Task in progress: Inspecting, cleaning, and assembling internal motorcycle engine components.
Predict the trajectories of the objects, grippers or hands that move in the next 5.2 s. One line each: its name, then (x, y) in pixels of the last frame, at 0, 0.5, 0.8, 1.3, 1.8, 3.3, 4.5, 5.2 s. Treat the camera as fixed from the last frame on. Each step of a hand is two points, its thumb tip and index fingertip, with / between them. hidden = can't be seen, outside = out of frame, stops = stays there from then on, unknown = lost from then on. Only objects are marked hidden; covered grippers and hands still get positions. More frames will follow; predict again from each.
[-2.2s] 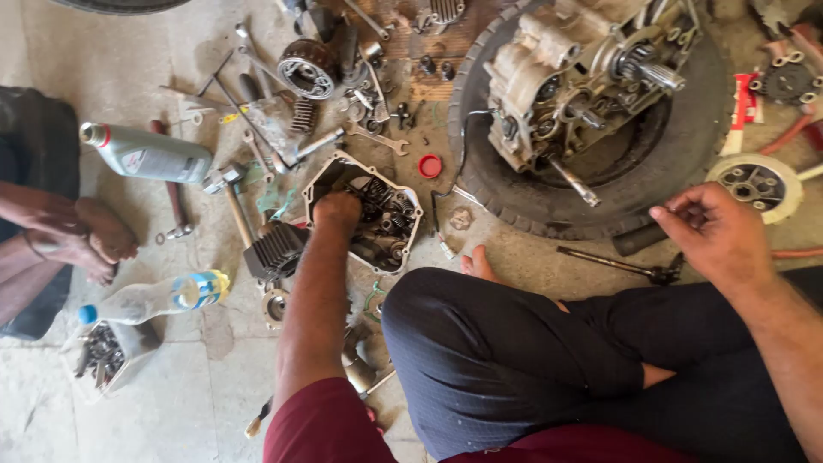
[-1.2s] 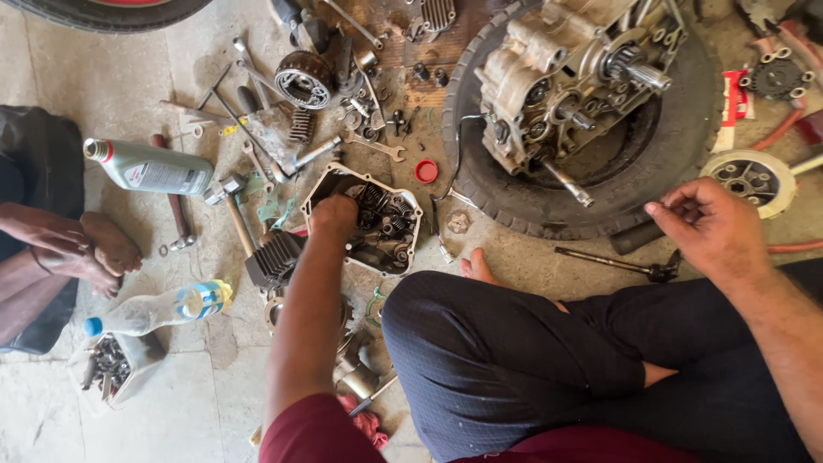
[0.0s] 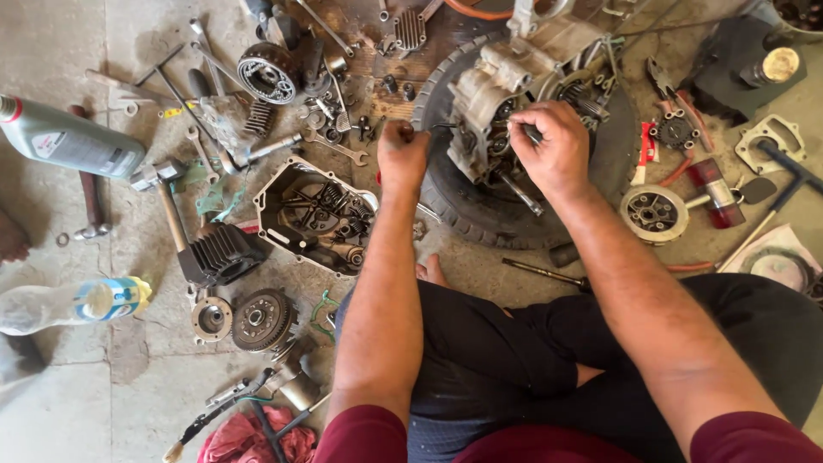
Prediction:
flat star-shaped metal plate: hidden hidden hidden hidden hidden hidden (552, 208) (546, 192)
small dark metal hub with pins: (531, 132) (512, 128) (512, 126) (526, 115) (527, 118) hidden (553, 209) (590, 211)
left hand: (427, 131)/(414, 131) (442, 124)/(429, 119) (443, 123)/(430, 118) (445, 126)/(433, 119) (448, 129)/(437, 122) (425, 224)/(411, 211) (542, 213)/(548, 192) (538, 196)/(550, 181)
right hand: (512, 123)/(518, 118) (499, 115)/(504, 113) (497, 117)/(503, 113) (499, 112)/(511, 109) (500, 119)/(514, 113) (574, 226)/(583, 219) (560, 223)/(555, 206) (608, 199)/(586, 203)

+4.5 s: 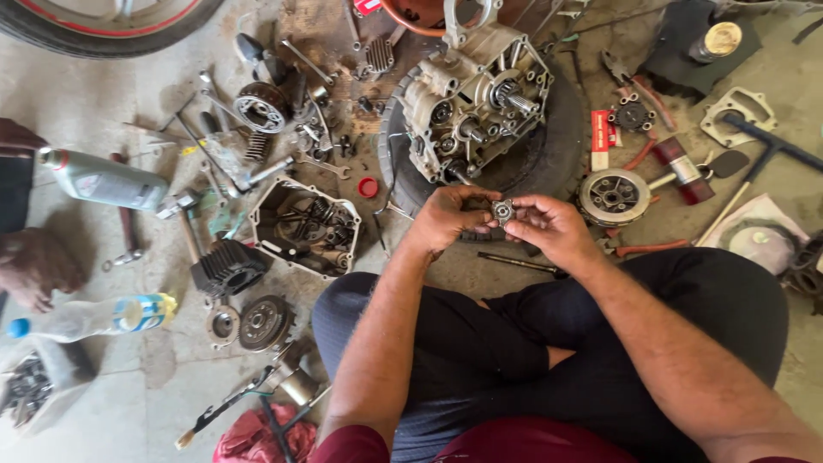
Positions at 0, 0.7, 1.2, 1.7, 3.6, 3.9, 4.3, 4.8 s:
pink cloth rag: (264, 437) (264, 437) (264, 437) (264, 437) hidden (303, 324) (669, 139) (518, 163)
flat star-shaped metal plate: (503, 211) (492, 196) (509, 205) (506, 205) hidden hidden (479, 191) hidden
small dark metal hub with pins: (504, 212) (539, 213) (539, 237) hidden (588, 225) (533, 254) hidden hidden
left hand: (490, 217)/(498, 196) (485, 200)/(494, 185) (481, 208)/(494, 201) (501, 208)/(504, 191) unknown
right hand: (512, 226)/(507, 209) (554, 200)/(535, 205) (526, 213)/(525, 216) (522, 213)/(521, 216) (583, 200)/(580, 204) (531, 229)/(516, 226) (646, 176)/(687, 128) (509, 195)/(527, 170)

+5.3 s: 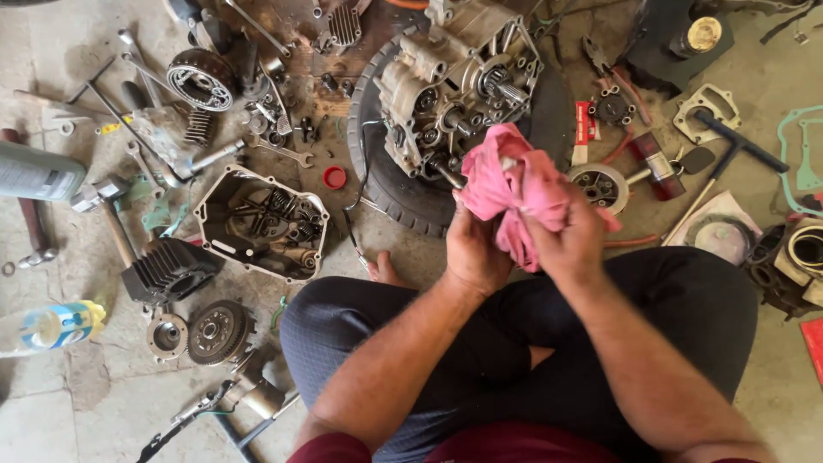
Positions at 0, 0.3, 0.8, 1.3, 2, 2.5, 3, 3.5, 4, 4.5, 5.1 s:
pink cloth rag: (517, 190) (540, 175) (568, 177) (593, 144) (510, 187) (507, 190) (502, 189) (501, 186) (509, 207) (513, 206) (495, 210)
left hand: (452, 189)/(513, 177) (511, 209)/(526, 195) (531, 225)/(525, 207) (416, 178)/(476, 159) (442, 196)/(490, 182) (438, 199)/(486, 183) (439, 200)/(492, 184) (422, 204)/(492, 180) (418, 198)/(479, 182) (424, 189)/(509, 169) (417, 183)/(495, 170)
right hand: (530, 207)/(545, 182) (552, 196)/(556, 182) (584, 186)/(559, 160) (597, 179)/(617, 147) (473, 242)/(490, 218) (486, 242)/(493, 220) (500, 225)/(514, 215) (499, 216)/(515, 209) (482, 256)/(489, 248) (485, 249)/(492, 234) (506, 236)/(522, 229)

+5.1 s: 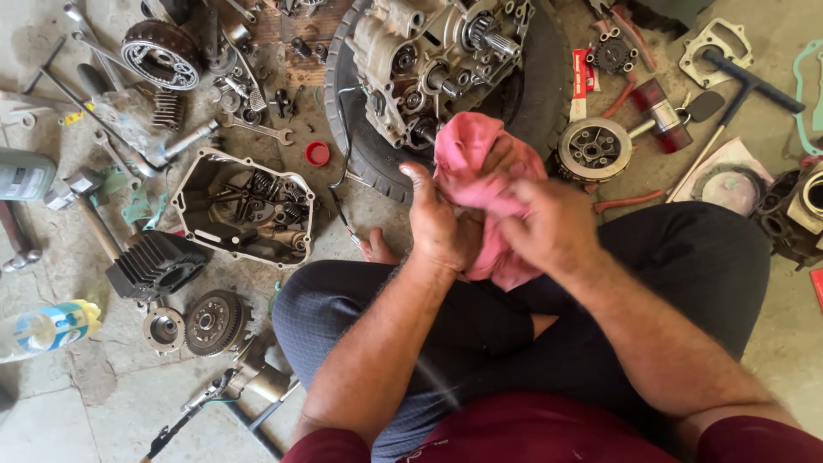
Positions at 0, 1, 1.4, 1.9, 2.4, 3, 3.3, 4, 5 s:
pink cloth rag: (489, 186) (502, 192) (503, 190) (499, 183) (520, 233) (529, 291) (507, 282) stops
flat star-shaped metal plate: hidden hidden hidden hidden (464, 203) (432, 189) (453, 195) (522, 178) (492, 155)
left hand: (402, 162)/(487, 142) (455, 169)/(491, 163) (442, 179)/(503, 170) (440, 186)/(498, 187) (408, 161)/(484, 159) (365, 149)/(453, 140) (387, 155)/(477, 121) (499, 187)/(500, 176) (475, 164)/(474, 150)
right hand: (503, 213)/(519, 205) (493, 212)/(500, 194) (487, 216)/(503, 206) (488, 203)/(491, 180) (508, 251)/(490, 232) (516, 324)/(487, 260) (511, 259)/(508, 222) (547, 182)/(529, 191) (513, 164)/(510, 166)

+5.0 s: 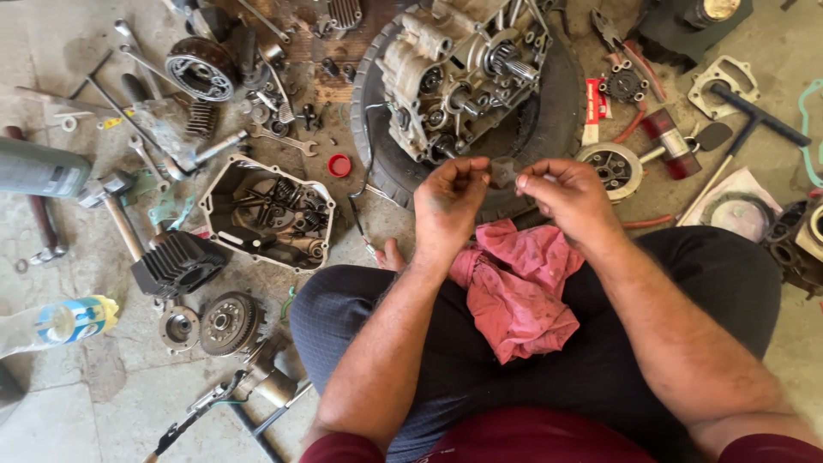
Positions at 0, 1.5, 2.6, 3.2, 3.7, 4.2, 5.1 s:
flat star-shaped metal plate: (503, 171) (444, 122) hidden hidden hidden hidden (522, 134)
left hand: (486, 178)/(485, 165) (430, 129)/(427, 120) (428, 101)/(381, 63) (429, 103)/(390, 62) (430, 98)/(389, 61) (430, 97)/(387, 60) (504, 140)/(499, 124)
right hand: (523, 181)/(519, 182) (445, 145)/(454, 102) (444, 107)/(447, 76) (447, 107)/(442, 73) (442, 104)/(446, 74) (444, 106)/(447, 74) (537, 142)/(535, 75)

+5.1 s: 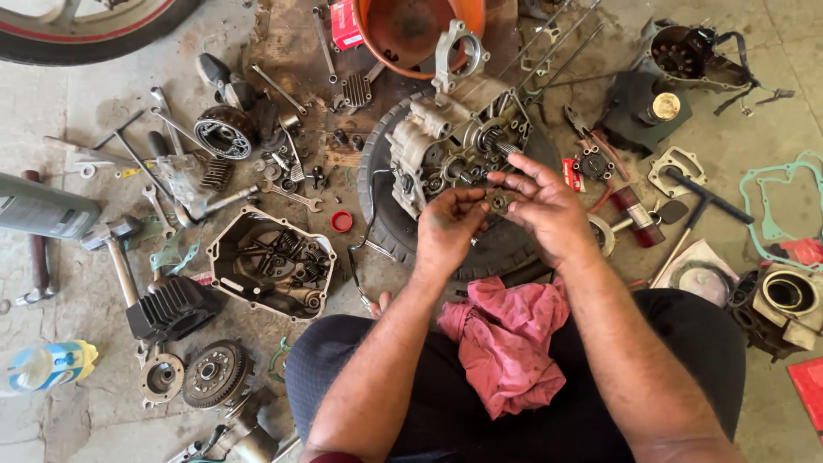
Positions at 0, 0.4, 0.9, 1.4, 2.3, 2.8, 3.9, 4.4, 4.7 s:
pink cloth rag: (505, 342) (505, 342) (505, 342) (505, 342) (531, 279) (528, 283) (523, 291) (508, 335) (508, 332)
flat star-shaped metal plate: (499, 202) (493, 204) (494, 199) (470, 200) hidden hidden hidden (496, 241) hidden
left hand: (484, 206)/(479, 194) (483, 209)/(482, 200) (480, 209)/(482, 194) (463, 198)/(468, 183) (515, 243)/(560, 245) (522, 249)/(556, 240) (499, 225)/(549, 223) (487, 230)/(500, 202) (483, 216)/(479, 190)
right hand: (512, 208)/(509, 157) (510, 208)/(507, 180) (510, 210)/(509, 195) (505, 288)/(525, 288) (540, 304)/(537, 274) (548, 278)/(549, 261) (543, 298)/(535, 270) (498, 351)/(499, 323) (510, 235)/(510, 220)

